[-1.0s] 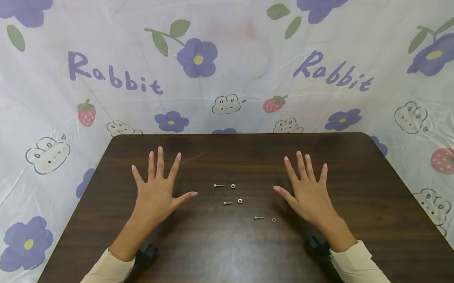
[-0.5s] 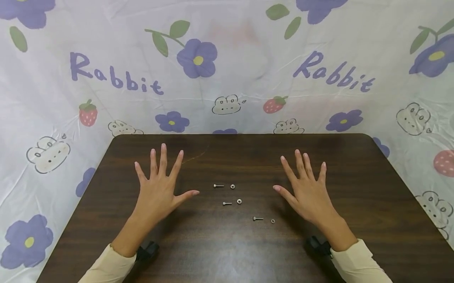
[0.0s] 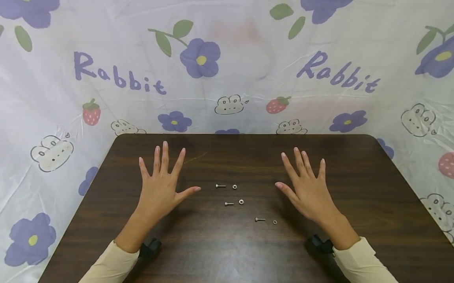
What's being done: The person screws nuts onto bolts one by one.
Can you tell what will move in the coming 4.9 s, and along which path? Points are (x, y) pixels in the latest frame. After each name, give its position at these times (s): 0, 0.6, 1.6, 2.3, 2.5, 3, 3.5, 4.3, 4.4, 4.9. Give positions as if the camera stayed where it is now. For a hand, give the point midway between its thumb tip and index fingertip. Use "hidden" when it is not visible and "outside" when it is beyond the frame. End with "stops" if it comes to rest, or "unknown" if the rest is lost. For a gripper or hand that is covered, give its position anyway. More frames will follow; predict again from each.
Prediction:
silver bolt: (260, 219) (260, 219) (260, 219) (260, 219) (260, 219) (261, 221) (259, 222) (250, 218) (249, 217) (244, 209)
small silver nut: (275, 222) (275, 222) (275, 222) (275, 222) (275, 222) (275, 222) (275, 222) (274, 223) (273, 221) (271, 212)
left hand: (199, 167) (213, 173) (249, 203) (259, 213) (259, 214) (259, 214) (255, 213) (250, 210) (249, 209) (244, 203)

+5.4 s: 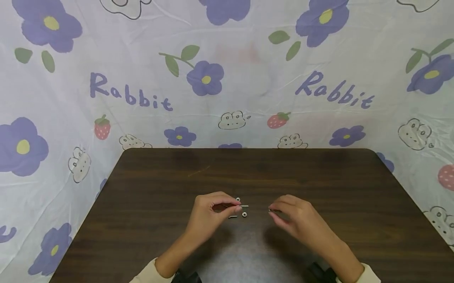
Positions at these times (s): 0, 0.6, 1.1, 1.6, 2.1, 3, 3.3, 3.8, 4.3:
small silver nut: (270, 210) (255, 202) (251, 199) (251, 197) (251, 201) (253, 201) (253, 201) (255, 204) (255, 208)
right hand: (269, 207) (257, 198) (253, 196) (252, 194) (252, 197) (256, 192) (254, 195) (254, 201) (259, 205)

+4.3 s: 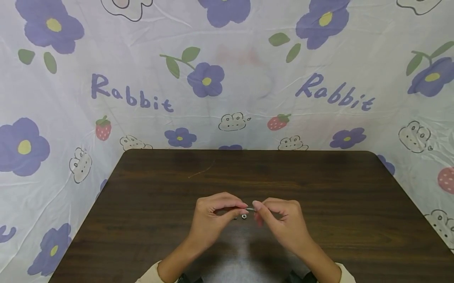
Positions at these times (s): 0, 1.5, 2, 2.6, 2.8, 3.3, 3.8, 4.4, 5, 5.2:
right hand: (258, 207) (253, 206) (253, 196) (251, 203) (251, 204) (255, 206) (251, 200) (251, 204) (253, 206) (251, 202)

